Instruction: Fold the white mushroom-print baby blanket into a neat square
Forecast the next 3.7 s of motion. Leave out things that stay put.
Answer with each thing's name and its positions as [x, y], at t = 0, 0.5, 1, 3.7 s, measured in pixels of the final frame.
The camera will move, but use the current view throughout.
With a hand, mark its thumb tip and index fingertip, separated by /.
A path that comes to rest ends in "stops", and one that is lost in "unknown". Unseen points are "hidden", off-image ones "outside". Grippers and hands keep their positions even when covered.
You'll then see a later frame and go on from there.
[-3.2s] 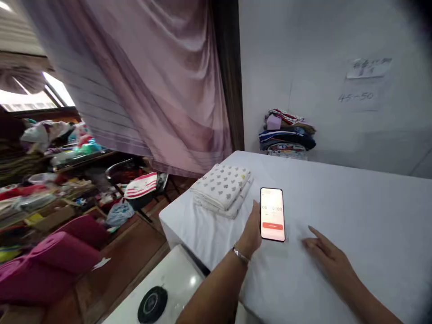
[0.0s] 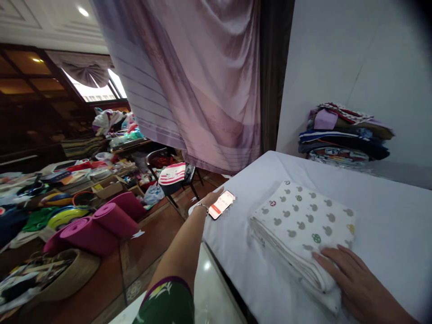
folded white cloth with small print: [317, 292] [316, 289] [316, 290] [302, 183]
left hand: [224, 189]/[222, 197] [240, 193]/[238, 197] [274, 203]/[268, 211] [312, 168]/[309, 165]

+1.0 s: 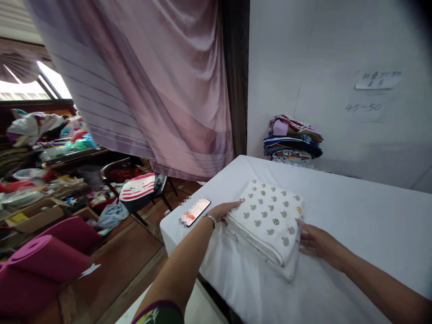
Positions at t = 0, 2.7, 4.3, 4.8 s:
white mushroom-print baby blanket: [266, 216] hidden [367, 277] [357, 271]
folded white cloth with small print: [278, 267] [261, 181] stops
left hand: [243, 201]/[240, 210] [269, 168]/[267, 165] [287, 210]/[283, 210] [286, 210]/[281, 210]

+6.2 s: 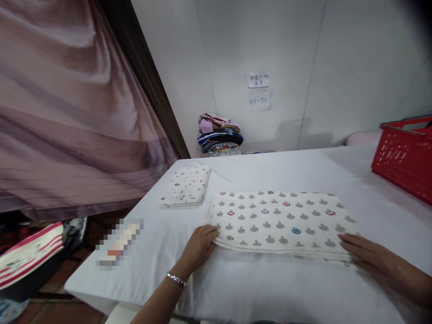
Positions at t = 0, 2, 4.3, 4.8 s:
white mushroom-print baby blanket: [280, 223] [270, 209] [303, 213] [305, 211]
left hand: [212, 242]/[221, 235] [215, 195]/[212, 195] [202, 219]/[203, 219] [218, 200]/[213, 204]
right hand: [357, 264]/[341, 244] [319, 241]/[309, 227] unknown

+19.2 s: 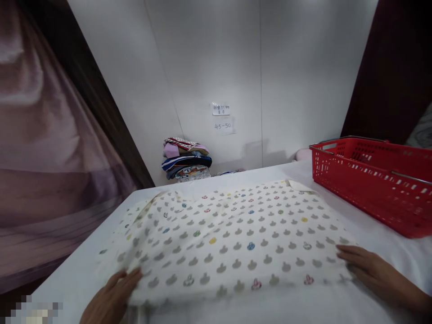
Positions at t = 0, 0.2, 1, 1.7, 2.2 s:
white mushroom-print baby blanket: [233, 236] [230, 249] [227, 236] [220, 245] [217, 246]
left hand: [119, 303]/[145, 273] [117, 316]/[141, 281] [257, 244]/[263, 244] [236, 238]/[244, 234] [242, 245]/[243, 246]
right hand: [348, 262]/[335, 252] [350, 254]/[340, 249] [300, 190]/[301, 191] [246, 241]/[247, 240] [254, 234]/[247, 229]

